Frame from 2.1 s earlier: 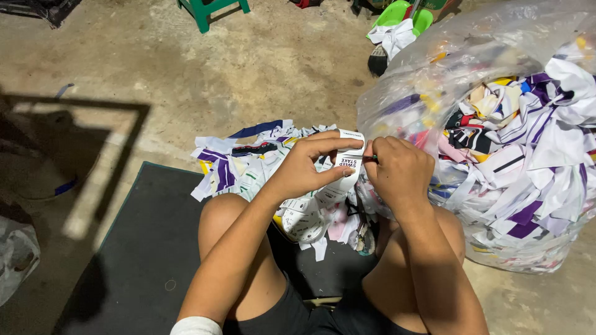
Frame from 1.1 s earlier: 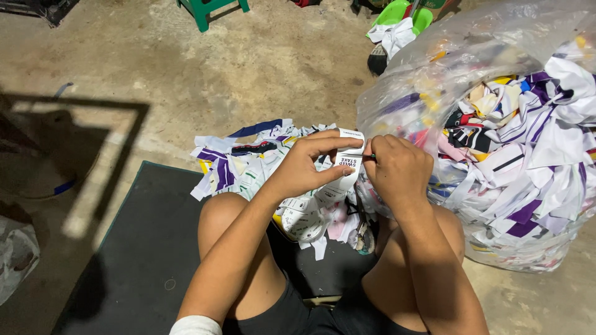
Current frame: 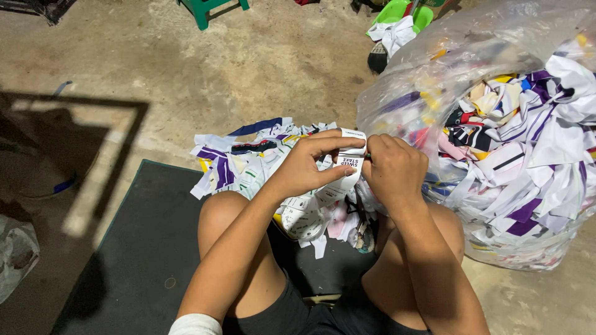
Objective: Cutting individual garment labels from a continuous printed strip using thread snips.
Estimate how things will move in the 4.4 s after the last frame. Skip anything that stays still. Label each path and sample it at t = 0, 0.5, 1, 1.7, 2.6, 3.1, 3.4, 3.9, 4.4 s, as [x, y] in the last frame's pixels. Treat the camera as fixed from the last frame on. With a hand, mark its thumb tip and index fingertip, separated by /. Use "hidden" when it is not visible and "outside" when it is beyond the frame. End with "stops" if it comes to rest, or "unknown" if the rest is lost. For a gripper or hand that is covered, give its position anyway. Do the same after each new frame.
red and green thread snips: [366, 155] [366, 155] [366, 154] [403, 139] [370, 181] [375, 162] [373, 159] [379, 153] [392, 141]
roll of white printed label strip: [342, 181] [341, 182] [341, 182] [347, 180] [316, 164] [343, 186] [345, 191] [344, 177] [344, 164]
left hand: [357, 169]/[365, 139] [357, 169]/[365, 140] [356, 170]/[365, 139] [360, 174]/[367, 129] [326, 140]/[312, 93] [345, 181]/[362, 139] [347, 179]/[362, 135] [341, 155]/[354, 125] [356, 162]/[356, 117]
right hand: [366, 150]/[375, 159] [369, 149]/[375, 158] [370, 149]/[374, 158] [379, 138]/[373, 141] [359, 189]/[353, 186] [370, 177]/[367, 169] [367, 174]/[367, 173] [365, 167]/[367, 147] [373, 150]/[378, 133]

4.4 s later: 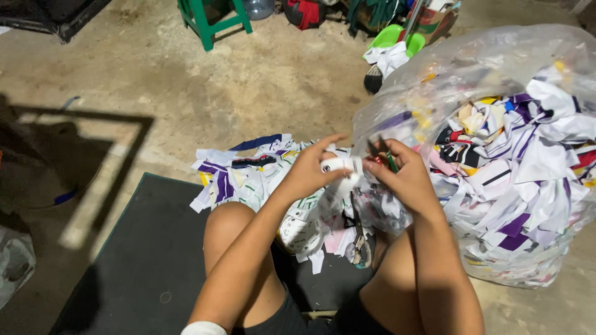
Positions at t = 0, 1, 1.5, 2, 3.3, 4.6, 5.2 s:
red and green thread snips: [384, 155] [375, 143] [375, 157] [365, 159] [363, 159] [361, 160] [369, 156]
roll of white printed label strip: [340, 177] [335, 164] [328, 164] [334, 177] [336, 180] stops
left hand: [351, 175]/[350, 133] [344, 151]/[339, 144] [339, 157]/[338, 153] [339, 168]/[341, 167] [343, 169]/[344, 170] [349, 171]/[350, 170] [347, 169]/[350, 168]
right hand: [366, 164]/[371, 149] [350, 152]/[358, 141] [383, 149]/[364, 139] [376, 164]/[366, 153] [373, 163]/[364, 154] [369, 165]/[362, 154] [379, 159]/[370, 154]

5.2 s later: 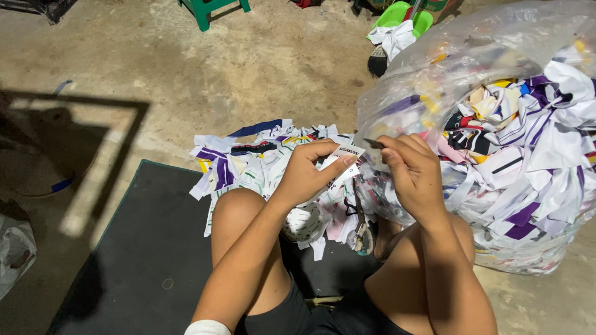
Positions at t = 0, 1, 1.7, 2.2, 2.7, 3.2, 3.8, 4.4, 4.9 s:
red and green thread snips: [375, 144] [411, 137] [313, 222] [325, 226] hidden hidden [323, 234] [350, 132] [417, 113]
roll of white printed label strip: [342, 171] [322, 171] [291, 163] [293, 162] [289, 164] [294, 165] [298, 166] [319, 158] [363, 137]
single white garment label: hidden [363, 153] [297, 206] [306, 218] [313, 227] [319, 234] stops
left hand: [352, 159]/[355, 158] [335, 148]/[330, 132] [290, 131]/[288, 126] [297, 133]/[294, 128] [287, 133]/[284, 128] [294, 136]/[291, 131] [303, 136]/[300, 132] [322, 133]/[322, 128] [349, 160]/[348, 126]
right hand: [387, 148]/[376, 142] [391, 135]/[396, 139] [311, 206]/[310, 208] [318, 229]/[324, 232] [329, 233]/[326, 236] [335, 223]/[336, 227] [326, 226]/[325, 229] [331, 154]/[333, 143] [382, 121]/[391, 120]

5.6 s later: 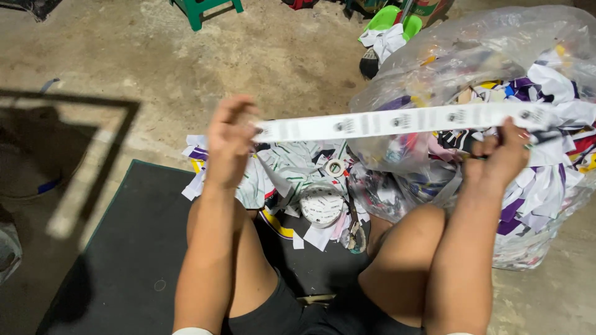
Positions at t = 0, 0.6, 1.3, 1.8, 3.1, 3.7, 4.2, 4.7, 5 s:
red and green thread snips: [508, 137] [499, 136] [404, 114] [390, 121] [376, 165] [363, 163] stops
roll of white printed label strip: [359, 126] [361, 164] [357, 139] [331, 166] [333, 170] stops
left hand: [258, 132]/[249, 100] [271, 141]/[264, 124] [349, 171]/[352, 118] [339, 160]/[344, 138] [337, 161]/[344, 149] stops
right hand: [504, 119]/[509, 129] [473, 122]/[492, 134] [371, 122]/[379, 121] [371, 140]/[379, 122] [376, 160]/[389, 170] [365, 154]/[383, 170] [366, 147]/[379, 166] stops

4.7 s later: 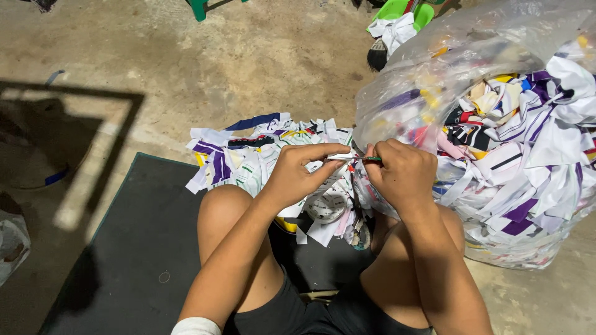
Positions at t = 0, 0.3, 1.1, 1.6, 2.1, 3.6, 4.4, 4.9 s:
red and green thread snips: [365, 159] [365, 159] [362, 159] [359, 162] [359, 163] [359, 161] [413, 140] [400, 142]
roll of white printed label strip: [336, 171] [336, 171] [336, 172] [337, 174] [338, 175] [338, 176] [335, 166] [340, 185]
left hand: [339, 160]/[349, 147] [339, 161]/[349, 148] [339, 162]/[348, 148] [341, 164]/[350, 149] [343, 165]/[352, 148] [344, 165]/[352, 148] [340, 160]/[346, 132] [353, 171]/[366, 142]
right hand: [370, 145]/[383, 166] [369, 145]/[382, 166] [367, 147]/[381, 164] [364, 152]/[377, 168] [362, 152]/[377, 167] [360, 151]/[375, 167] [388, 140]/[394, 150] [369, 149]/[371, 146]

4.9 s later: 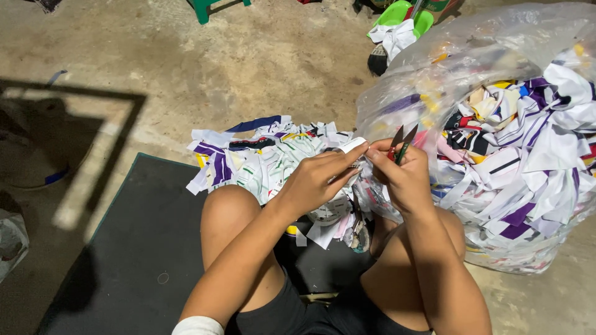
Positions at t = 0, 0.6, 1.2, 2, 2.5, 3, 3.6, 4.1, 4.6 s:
red and green thread snips: [401, 145] [369, 199] [360, 190] [372, 178] [396, 159] [369, 156] stops
roll of white printed label strip: [343, 186] [323, 176] [339, 183] [347, 172] [341, 167] [340, 169] stops
left hand: [356, 172]/[369, 143] [337, 150]/[331, 112] [351, 178]/[361, 142] [355, 182]/[361, 139] [343, 164]/[343, 129] [344, 163]/[344, 131] stops
right hand: [371, 151]/[373, 148] [367, 203]/[353, 199] [360, 195]/[357, 189] [368, 182]/[363, 178] [406, 156]/[381, 144] [385, 163]/[377, 148] stops

